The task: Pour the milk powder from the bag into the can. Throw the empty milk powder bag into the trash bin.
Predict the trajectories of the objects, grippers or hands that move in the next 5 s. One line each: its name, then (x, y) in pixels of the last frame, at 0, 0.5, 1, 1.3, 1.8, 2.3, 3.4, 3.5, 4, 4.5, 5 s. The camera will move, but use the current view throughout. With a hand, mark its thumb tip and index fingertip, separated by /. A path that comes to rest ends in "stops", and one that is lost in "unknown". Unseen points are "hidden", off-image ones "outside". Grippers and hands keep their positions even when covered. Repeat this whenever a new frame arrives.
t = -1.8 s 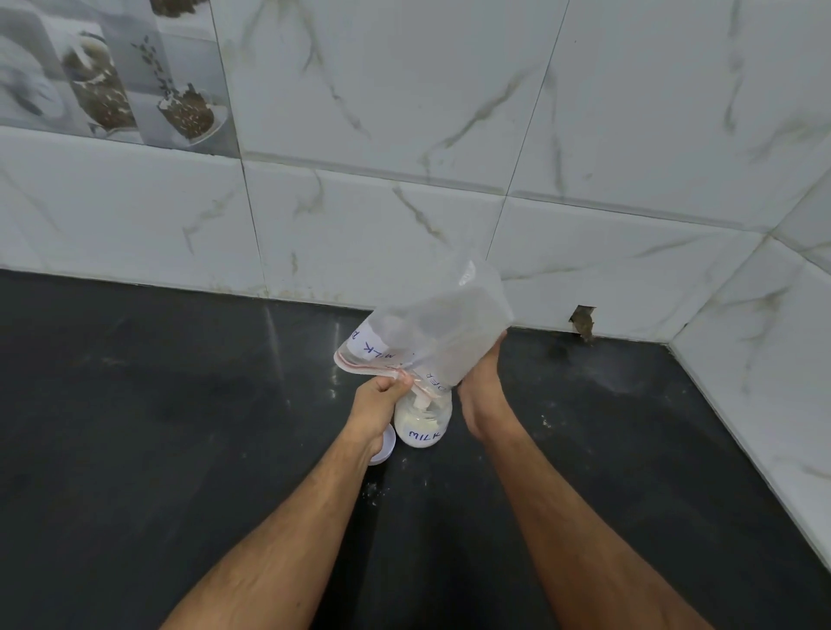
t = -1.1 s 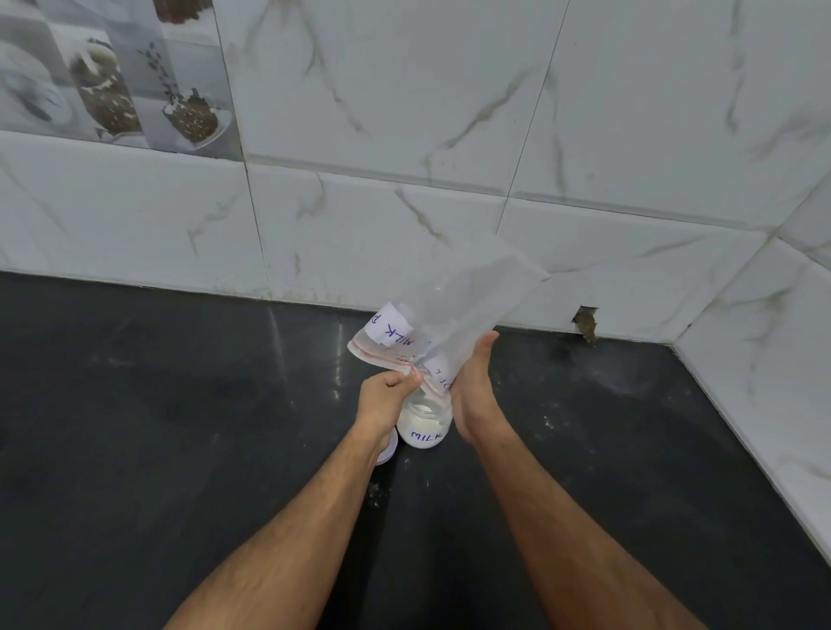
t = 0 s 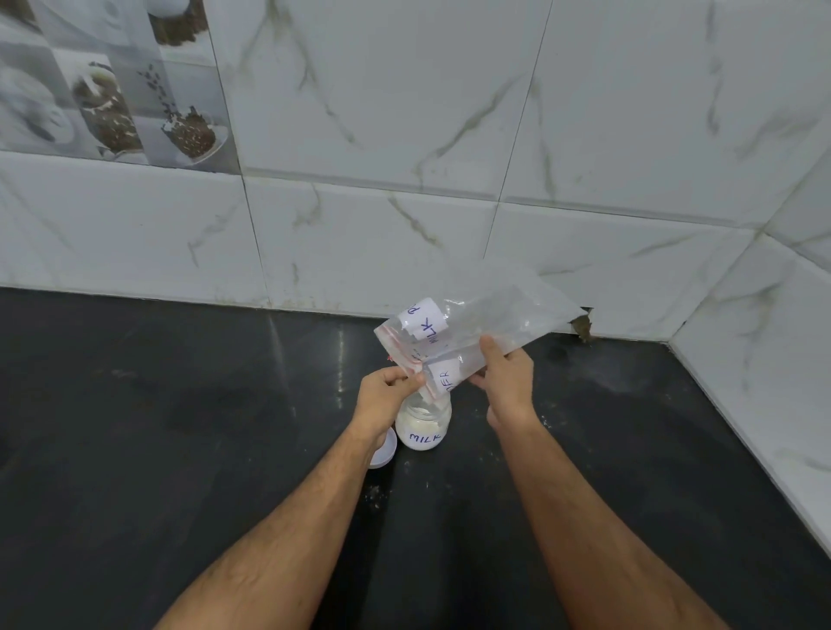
clear zip bag labeled milk powder: (470, 325) (484, 339) (468, 327) (464, 324) (508, 330) (519, 321) (568, 328) (572, 334) (590, 335) (579, 339) (569, 343)
left hand: (425, 376)/(425, 375) (396, 377)/(394, 365) (382, 388)/(388, 374) (383, 390)/(387, 373) (419, 350)/(403, 315) (461, 293)/(467, 300) (506, 292)/(516, 323) (516, 305)/(504, 344) (523, 313)/(513, 349) (522, 307)/(529, 305) (504, 300)/(506, 308)
right hand: (483, 339)/(480, 328) (503, 344)/(499, 341) (485, 334)/(476, 324) (487, 334)/(477, 324) (524, 351)/(517, 343) (575, 339)/(558, 350) (674, 270)/(662, 274) (678, 269)/(665, 271) (707, 261)/(693, 263) (696, 272)/(634, 279) (634, 311)/(626, 315)

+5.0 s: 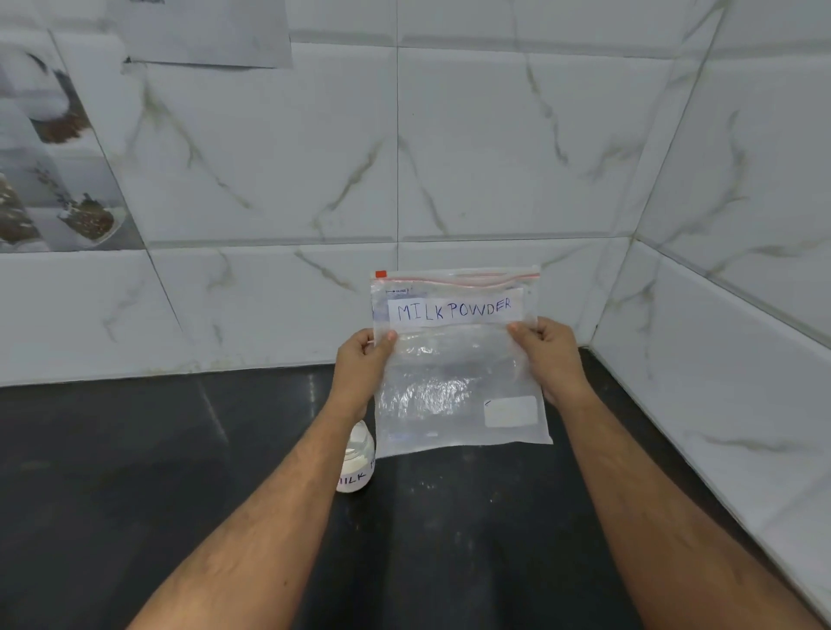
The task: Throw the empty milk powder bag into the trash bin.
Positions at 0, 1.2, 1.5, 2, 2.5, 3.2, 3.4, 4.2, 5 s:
clear zip bag labeled milk powder: (458, 364) (472, 388) (482, 393) (479, 400) (460, 409) (553, 473) (609, 566) outside outside
left hand: (393, 333)/(398, 340) (413, 378)/(426, 380) (417, 374)/(439, 393) (427, 408)/(434, 394) (411, 405)/(412, 395) (508, 426)/(527, 423) (566, 464)/(574, 481) outside outside
right hand: (511, 326)/(504, 330) (514, 350)/(508, 343) (516, 354)/(512, 346) (516, 381)/(505, 385) (494, 401)/(495, 392) (568, 464)/(561, 461) (634, 569)/(623, 558) outside outside

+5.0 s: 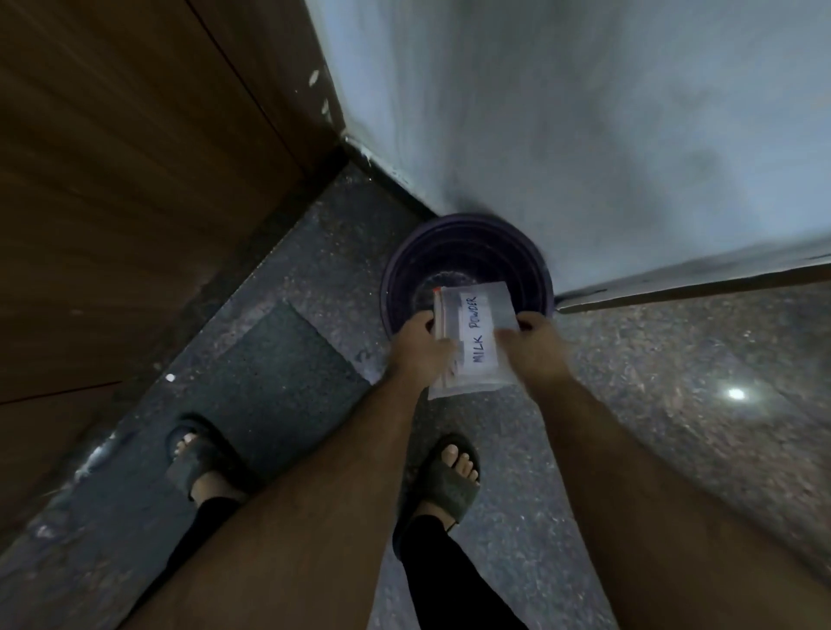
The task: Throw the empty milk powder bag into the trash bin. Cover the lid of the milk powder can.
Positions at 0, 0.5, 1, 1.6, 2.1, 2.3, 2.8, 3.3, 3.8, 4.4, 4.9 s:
clear zip bag labeled milk powder: (473, 338) (438, 323) (438, 323) hidden hidden hidden hidden hidden hidden hidden hidden
left hand: (450, 343)/(433, 320) (386, 339)/(365, 299) unknown
right hand: (501, 334)/(511, 323) (446, 316)/(456, 290) unknown

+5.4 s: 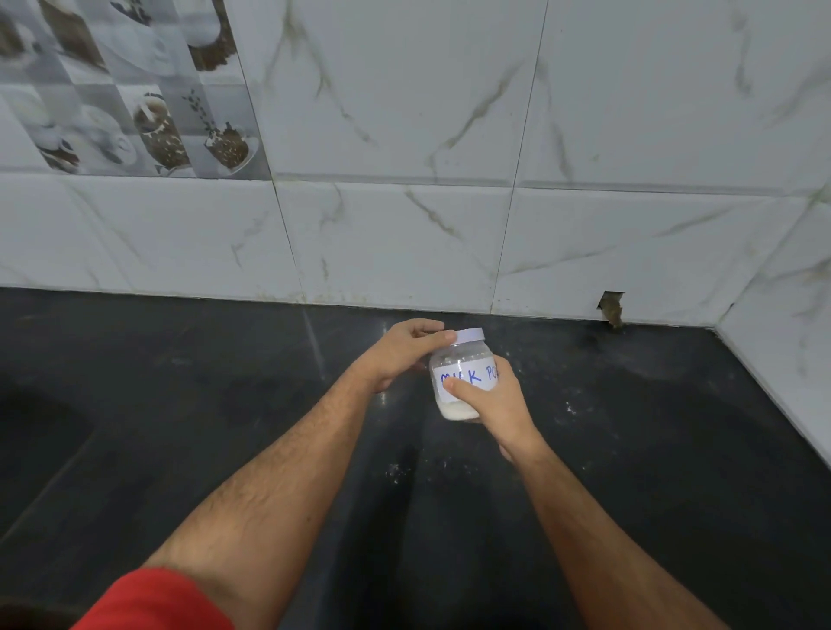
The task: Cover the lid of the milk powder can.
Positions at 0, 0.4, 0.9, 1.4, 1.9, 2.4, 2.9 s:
clear jar labeled milk powder: (464, 377) (466, 374) (459, 384) (473, 387) (499, 398) (497, 374) (459, 341)
round pale lavender lid: (461, 336) (465, 334) (461, 339) (475, 346) (503, 363) (501, 351) (459, 322)
left hand: (454, 336)/(448, 337) (479, 314)/(467, 333) (485, 339)/(469, 322) (471, 321)/(462, 337) (482, 376)/(485, 369) (484, 366)/(485, 347) (445, 339)/(444, 321)
right hand: (444, 385)/(474, 356) (438, 388)/(481, 349) (437, 395)/(471, 356) (447, 405)/(483, 360) (500, 418)/(513, 379) (500, 401)/(508, 362) (464, 363)/(470, 329)

